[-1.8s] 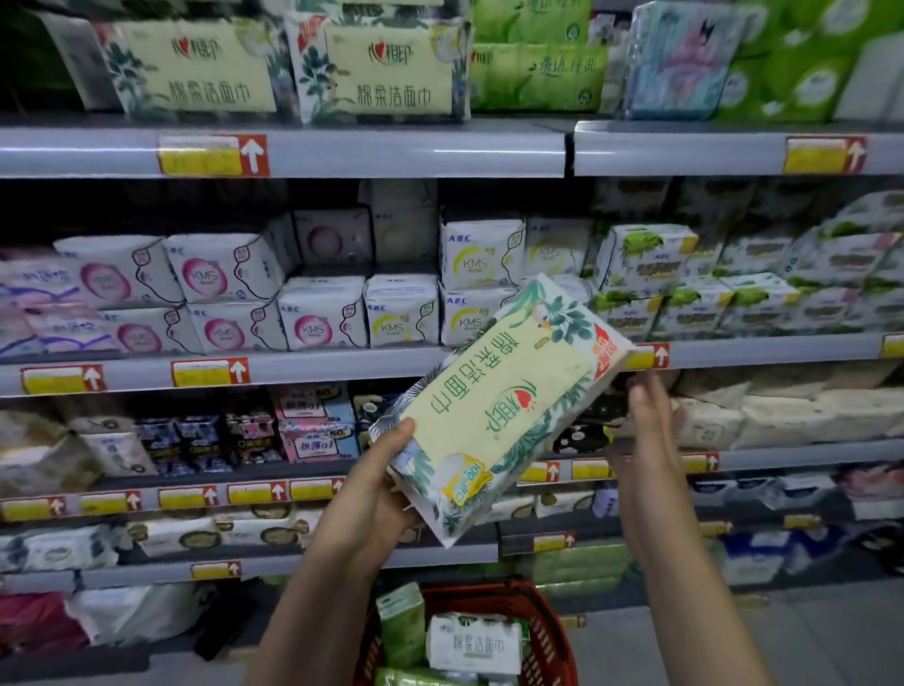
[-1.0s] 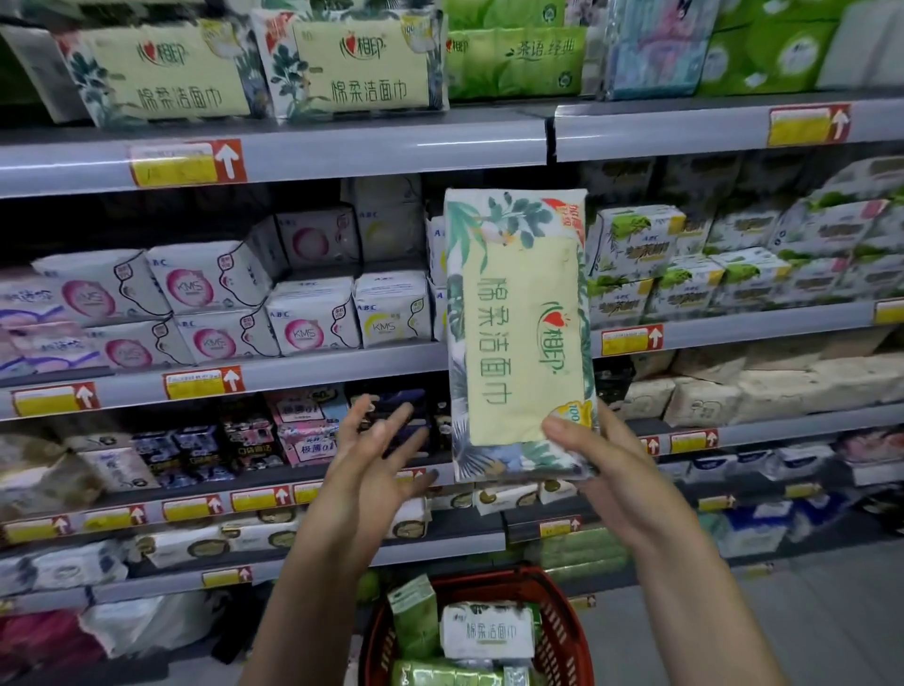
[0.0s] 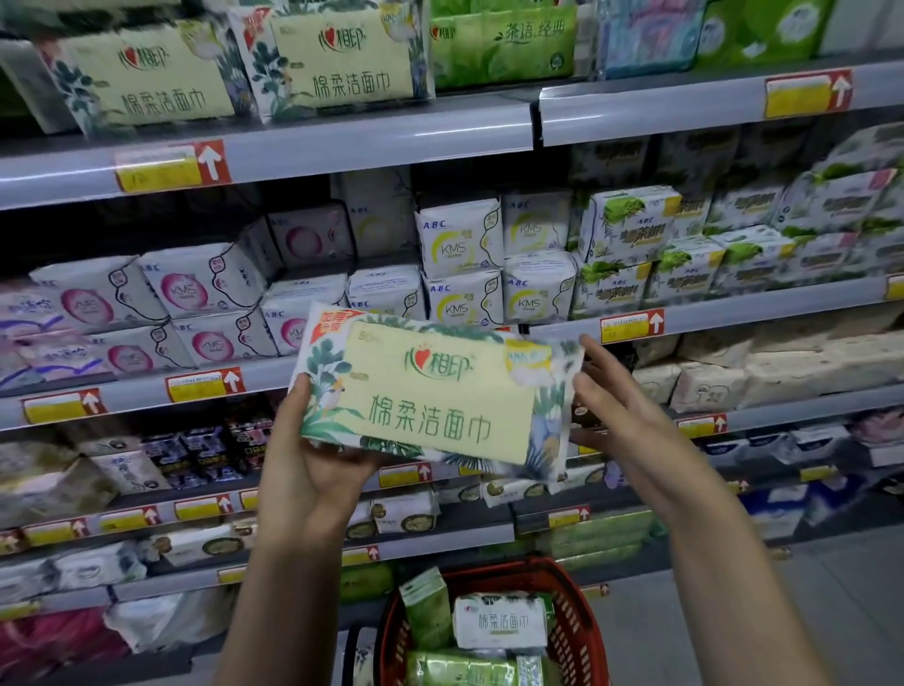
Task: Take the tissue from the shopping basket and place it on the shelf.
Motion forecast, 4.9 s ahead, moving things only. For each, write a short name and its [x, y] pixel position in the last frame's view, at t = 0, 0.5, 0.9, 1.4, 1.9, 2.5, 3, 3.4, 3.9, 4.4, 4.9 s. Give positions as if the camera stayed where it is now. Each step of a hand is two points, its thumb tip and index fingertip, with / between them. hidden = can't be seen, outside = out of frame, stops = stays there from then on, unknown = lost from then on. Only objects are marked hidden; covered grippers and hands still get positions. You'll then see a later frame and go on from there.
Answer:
cream leaf-print facial towel pack: [436, 393] [500, 358] [512, 357] [465, 303] [321, 231] [121, 112] outside [55, 37] [104, 85] stops
left hand: [313, 379]/[339, 366] [390, 389]/[388, 368] [406, 402]/[384, 366] [352, 358]/[321, 330] [159, 270]/[181, 259] outside outside outside [21, 119]/[20, 106] [25, 113]/[20, 107] outside
right hand: [581, 386]/[568, 327] [644, 361]/[593, 334] [664, 351]/[603, 326] [633, 283]/[555, 270] [486, 206]/[438, 197] [238, 78]/[238, 74] outside [170, 30]/outside [173, 74]/[187, 20] [185, 78]/[198, 27] [191, 50]/outside

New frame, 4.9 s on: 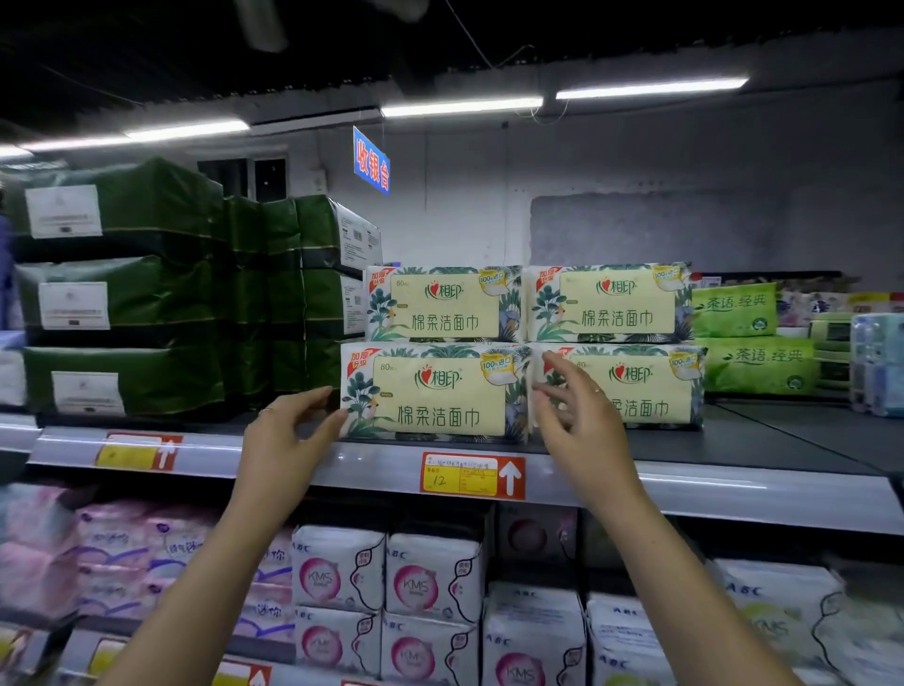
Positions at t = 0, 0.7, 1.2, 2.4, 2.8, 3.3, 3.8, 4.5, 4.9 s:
left hand: [343, 409]/[330, 383] [406, 378]/[410, 364] [502, 427]/[503, 411] outside outside outside outside outside outside
right hand: [535, 391]/[538, 349] [663, 398]/[674, 331] [797, 462]/[804, 372] outside outside outside outside outside outside

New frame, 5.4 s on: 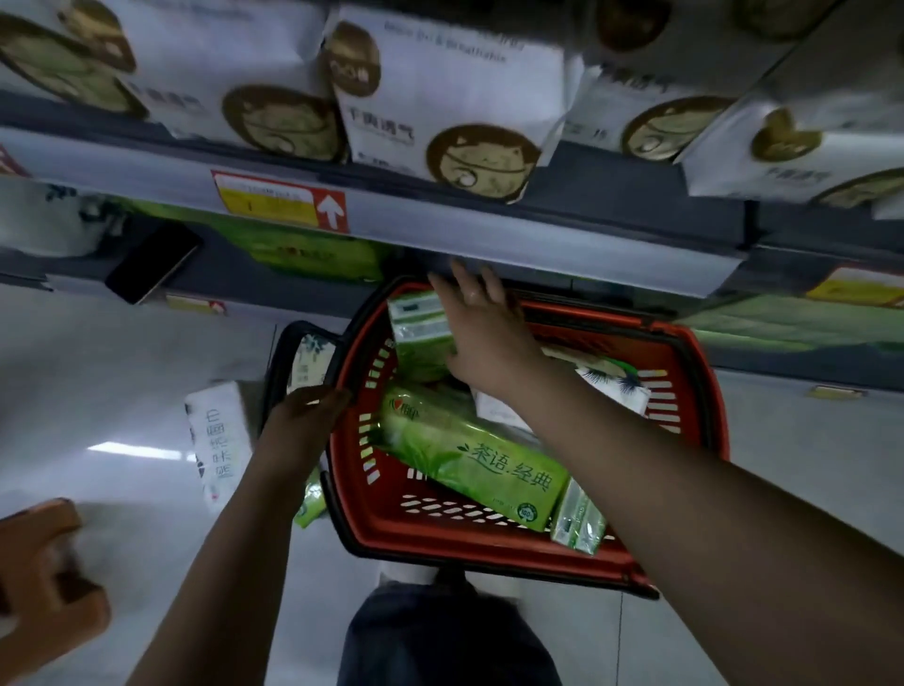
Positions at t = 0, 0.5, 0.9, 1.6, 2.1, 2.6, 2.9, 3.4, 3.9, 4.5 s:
long green tissue multipack: [422, 335] [429, 400] [445, 425] [521, 410] [565, 486] hidden hidden hidden hidden hidden
left hand: [345, 391]/[354, 396] [393, 421]/[392, 423] [407, 446]/[391, 421] [372, 396]/[384, 385] [360, 482]/[386, 432] unknown
right hand: [458, 350]/[437, 264] [457, 443]/[447, 376] [453, 472]/[486, 405] [666, 444]/[646, 404] [838, 597]/[728, 481] unknown

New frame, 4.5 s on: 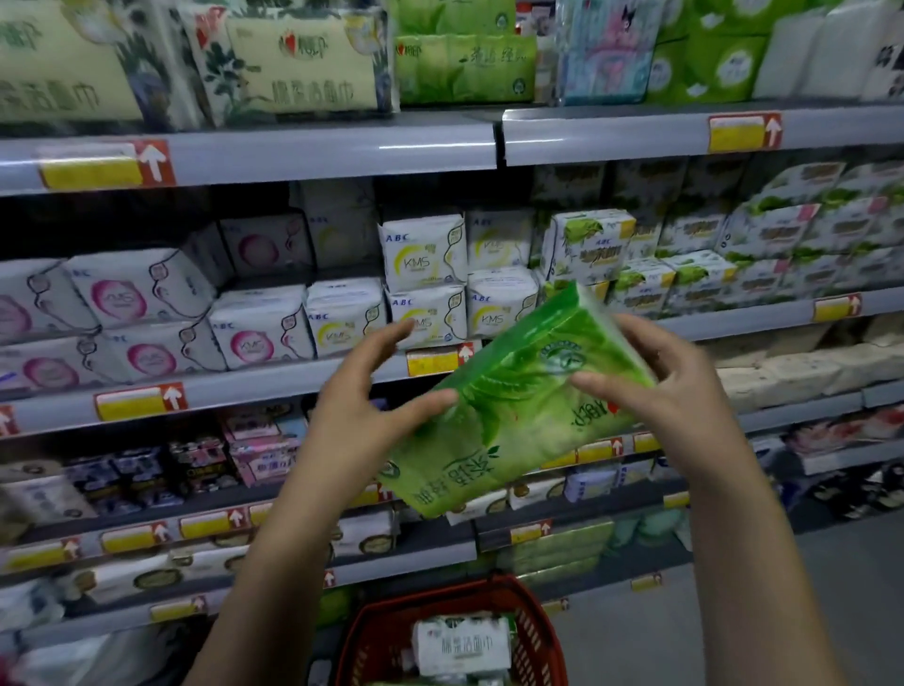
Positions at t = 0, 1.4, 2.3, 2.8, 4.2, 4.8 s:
long green tissue multipack: [508, 405] [406, 342] [478, 382] [442, 401] [649, 289] [643, 255]
left hand: [457, 399]/[422, 317] [362, 387]/[360, 372] [336, 442]/[343, 375] [301, 449]/[322, 390] [541, 328]/[539, 308] [569, 282]/[510, 263]
right hand: [578, 385]/[586, 315] [542, 419]/[559, 343] [614, 418]/[639, 351] [571, 440]/[608, 372] [791, 283]/[752, 258] [774, 257]/[746, 227]

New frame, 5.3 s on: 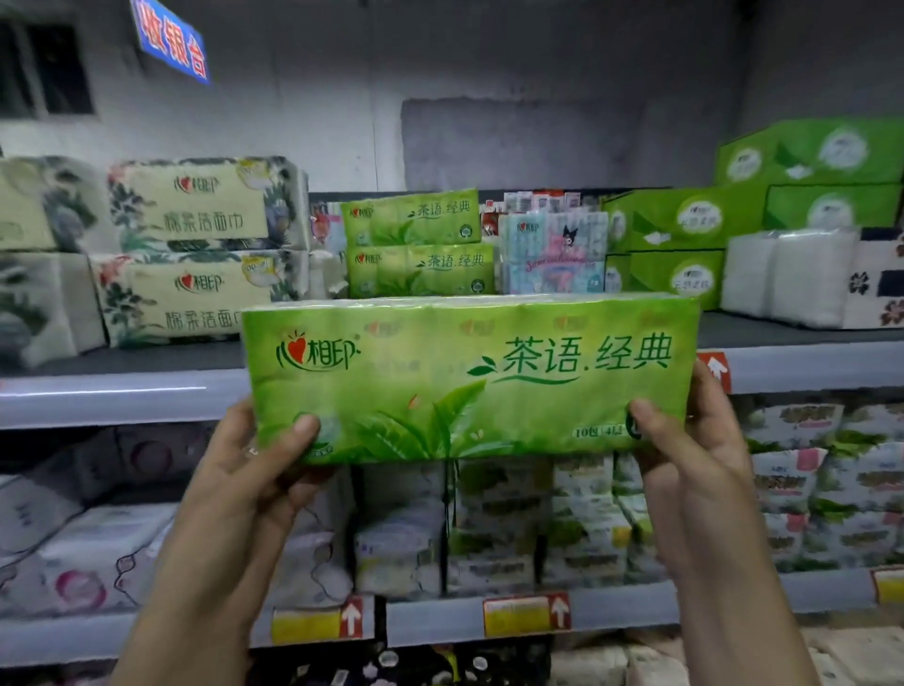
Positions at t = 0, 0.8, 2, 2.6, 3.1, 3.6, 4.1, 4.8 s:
long green tissue multipack: [470, 378] [433, 184] [417, 190] [418, 225] [420, 255] [425, 272] stops
left hand: [322, 442]/[309, 379] [335, 202]/[329, 180] [344, 190]/[320, 160] [341, 205]/[343, 189] [348, 244]/[346, 222] [350, 264]/[354, 244] [353, 237]/[359, 179] [280, 259]/[279, 206]
right hand: [640, 410]/[659, 340] [527, 211]/[552, 163] [476, 200]/[494, 156] [469, 235]/[483, 167] [470, 262]/[477, 211] [476, 271]/[481, 237] [465, 241]/[468, 210] [447, 262]/[465, 225]

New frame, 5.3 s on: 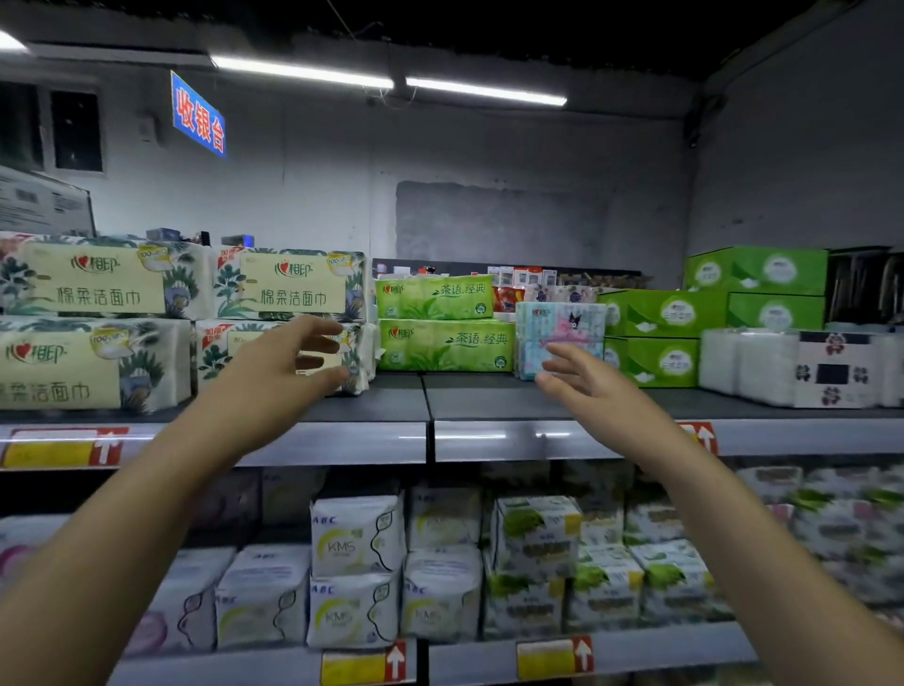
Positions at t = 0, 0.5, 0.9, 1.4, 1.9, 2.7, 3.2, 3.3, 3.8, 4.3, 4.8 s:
left hand: [351, 367]/[349, 326] [391, 428]/[373, 343] [236, 498]/[232, 429] [142, 464]/[154, 410] [182, 507]/[189, 454] unknown
right hand: [534, 370]/[540, 337] [623, 419]/[614, 365] [616, 476]/[604, 417] [422, 463]/[428, 424] [450, 502]/[450, 475] outside outside outside outside outside outside

